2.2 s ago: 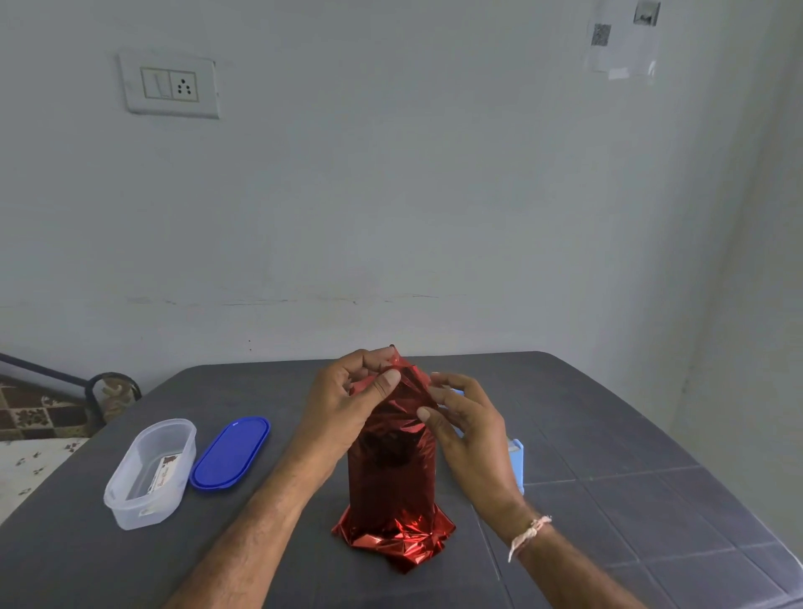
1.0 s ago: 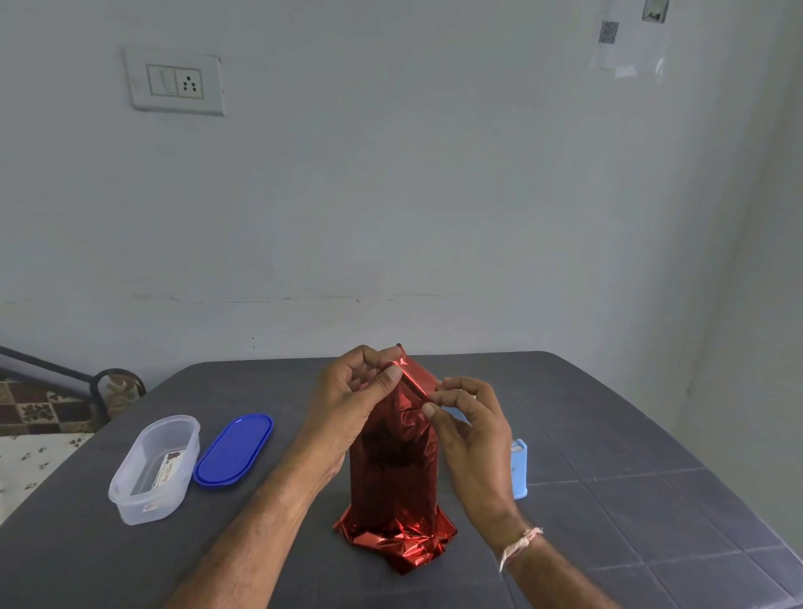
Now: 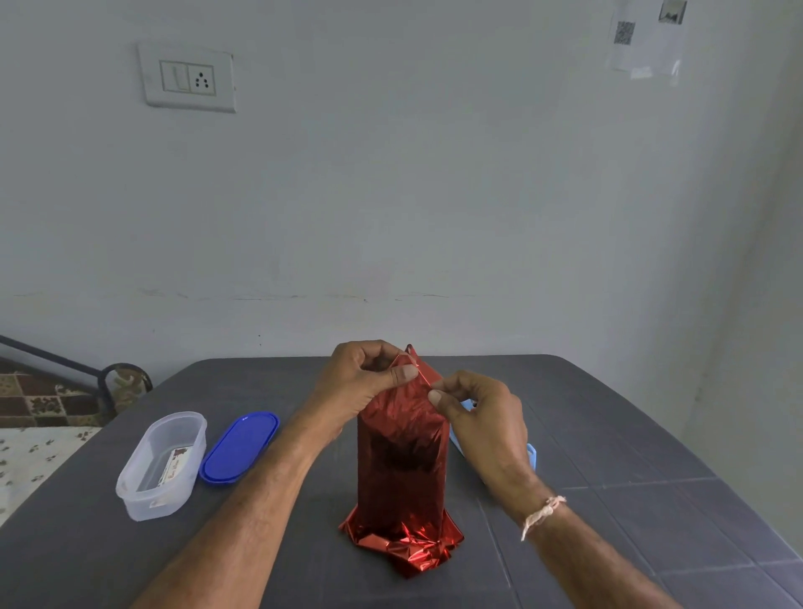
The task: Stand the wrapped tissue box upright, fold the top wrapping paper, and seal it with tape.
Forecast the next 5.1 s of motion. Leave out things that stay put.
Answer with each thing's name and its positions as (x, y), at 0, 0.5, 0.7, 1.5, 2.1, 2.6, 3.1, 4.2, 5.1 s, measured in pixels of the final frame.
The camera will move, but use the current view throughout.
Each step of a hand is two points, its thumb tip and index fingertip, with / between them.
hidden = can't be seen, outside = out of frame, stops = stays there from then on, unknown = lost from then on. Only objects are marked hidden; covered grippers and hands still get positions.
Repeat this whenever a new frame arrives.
left hand: (419, 371)/(412, 363) (396, 377)/(390, 360) (388, 406)/(374, 404) (386, 408)/(382, 410) (385, 388)/(383, 401) (400, 375)/(398, 377) (404, 380)/(394, 385) (412, 379)/(404, 384) (410, 385)/(402, 391)
right hand: (432, 392)/(436, 395) (435, 392)/(436, 395) (434, 392)/(435, 396) (428, 389)/(434, 397) (423, 381)/(426, 395) (421, 379)/(424, 392) (420, 381)/(424, 389) (418, 389)/(420, 387) (447, 402)/(433, 391)

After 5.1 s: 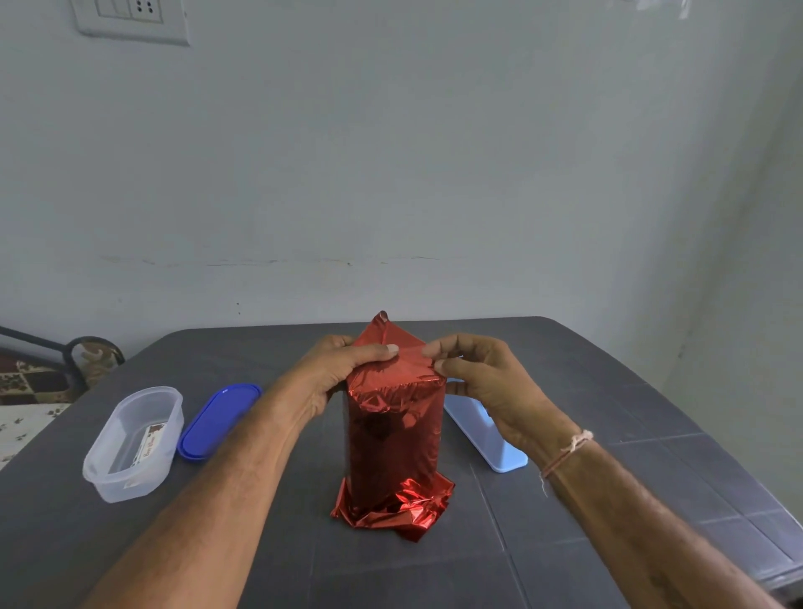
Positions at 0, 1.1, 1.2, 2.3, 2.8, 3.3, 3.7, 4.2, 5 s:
right hand: (440, 370)/(424, 359) (427, 376)/(411, 356) (422, 377)/(406, 358) (379, 366)/(355, 372) (405, 338)/(385, 352) (495, 380)/(489, 382) (508, 408)/(512, 417) (503, 408)/(515, 413) (517, 414)/(513, 420)

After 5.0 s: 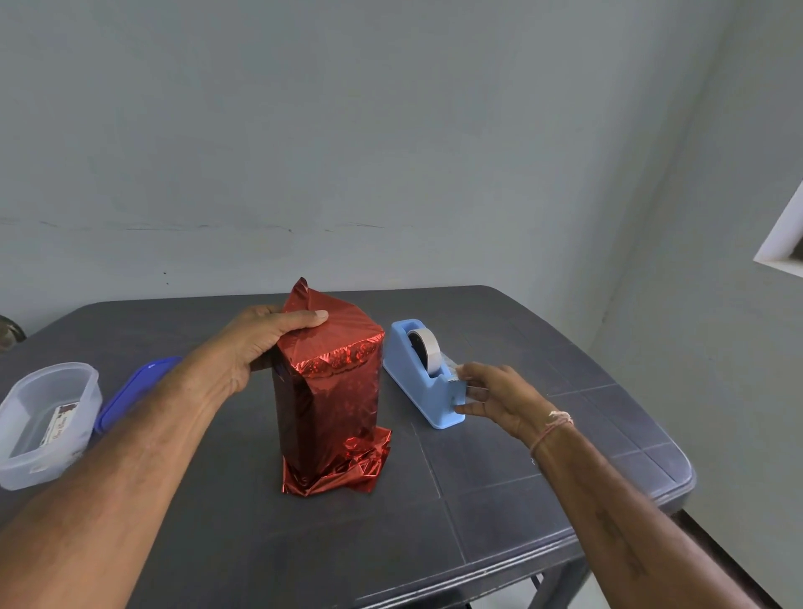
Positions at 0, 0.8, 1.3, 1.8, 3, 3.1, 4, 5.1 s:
strip of clear tape: (450, 367) (453, 372) (455, 377) (455, 403) (337, 320) (335, 323) (344, 315) (340, 312)
right hand: (455, 374)/(452, 380) (458, 382)/(458, 392) (457, 385)/(455, 395) (454, 403)/(454, 415) (331, 317)/(350, 323) (330, 318)/(352, 323) (345, 306)/(353, 316) (333, 299)/(352, 316)

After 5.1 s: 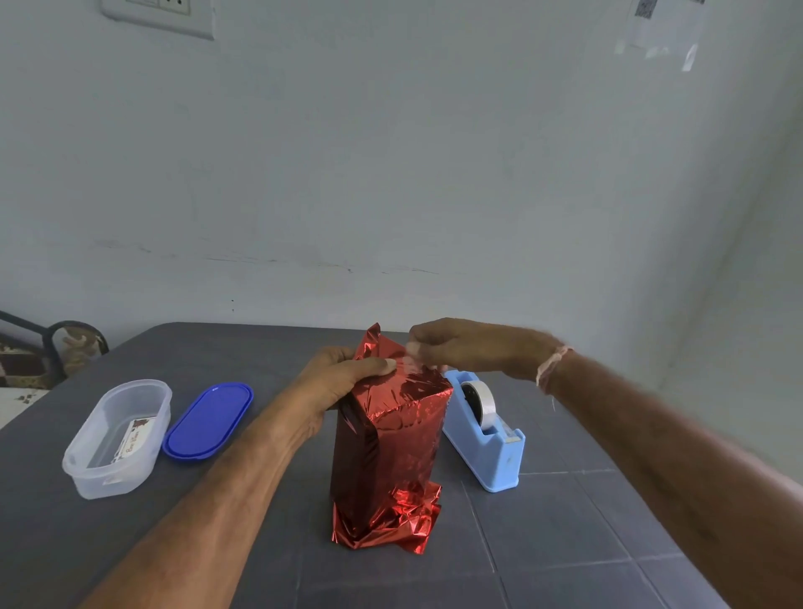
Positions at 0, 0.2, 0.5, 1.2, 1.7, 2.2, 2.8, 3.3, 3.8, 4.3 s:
right hand: (406, 348)/(422, 367) (404, 352)/(418, 366) (397, 362)/(407, 371) (399, 375)/(410, 368) (400, 376)/(420, 348) (416, 358)/(426, 372) (417, 358)/(425, 371) (517, 418)/(518, 428) (506, 432)/(509, 433) (512, 433)/(506, 436)

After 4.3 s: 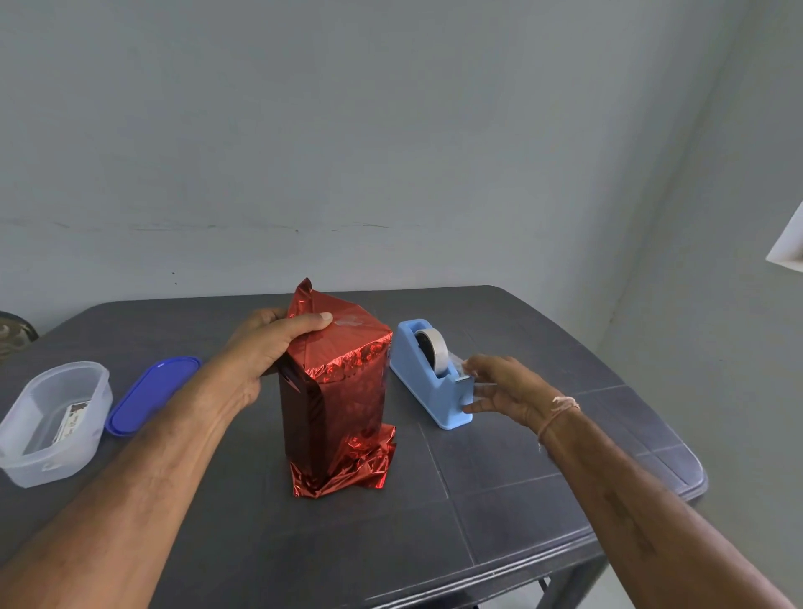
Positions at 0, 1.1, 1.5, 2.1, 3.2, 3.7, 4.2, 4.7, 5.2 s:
box wrapped in shiny red paper: (335, 394) (333, 393) (335, 393) (332, 396) (316, 403) stops
strip of clear tape: (458, 363) (464, 381) (465, 390) (464, 403) (304, 334) (299, 345) (303, 350) (308, 350) (306, 340)
left hand: (334, 316)/(327, 325) (333, 317)/(326, 324) (333, 317)/(324, 326) (330, 317)/(321, 325) (315, 313)/(306, 332) (312, 315)/(308, 333) (320, 317)/(309, 333) stops
right hand: (462, 373)/(457, 377) (463, 389)/(461, 398) (464, 394)/(457, 400) (458, 409)/(458, 417) (296, 326)/(318, 342) (298, 341)/(327, 341) (294, 346)/(338, 338) (316, 348)/(358, 337) (296, 335)/(356, 339)

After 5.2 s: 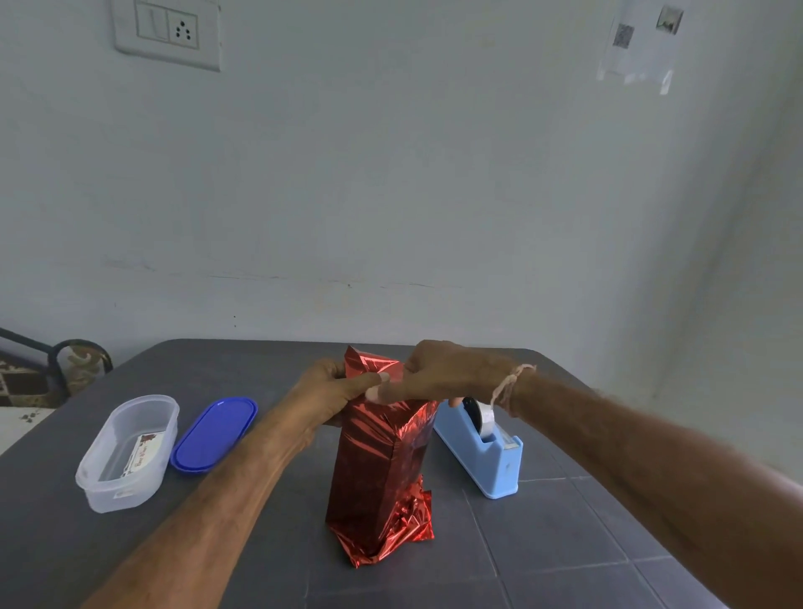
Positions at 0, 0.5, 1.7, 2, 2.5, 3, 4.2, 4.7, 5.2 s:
box wrapped in shiny red paper: (380, 461) (383, 460) (404, 465) (404, 466) (405, 473) (406, 477) (401, 481) (401, 474) (399, 472)
strip of clear tape: (374, 396) (388, 376) hidden hidden hidden hidden hidden hidden hidden
left hand: (386, 372)/(374, 387) (388, 375)/(381, 384) (408, 369)/(405, 367) (394, 393)/(398, 379) (401, 390)/(396, 375) (383, 394)/(394, 377) (376, 401)/(382, 390) (371, 373)/(379, 386) (395, 397)/(405, 388)
right hand: (367, 390)/(418, 398) (386, 373)/(409, 368) (416, 369)/(420, 367) (414, 365)/(418, 362) (420, 380)/(422, 372) (408, 382)/(414, 379) (412, 413)/(415, 415) (417, 419)/(431, 392) (418, 415)/(415, 392)

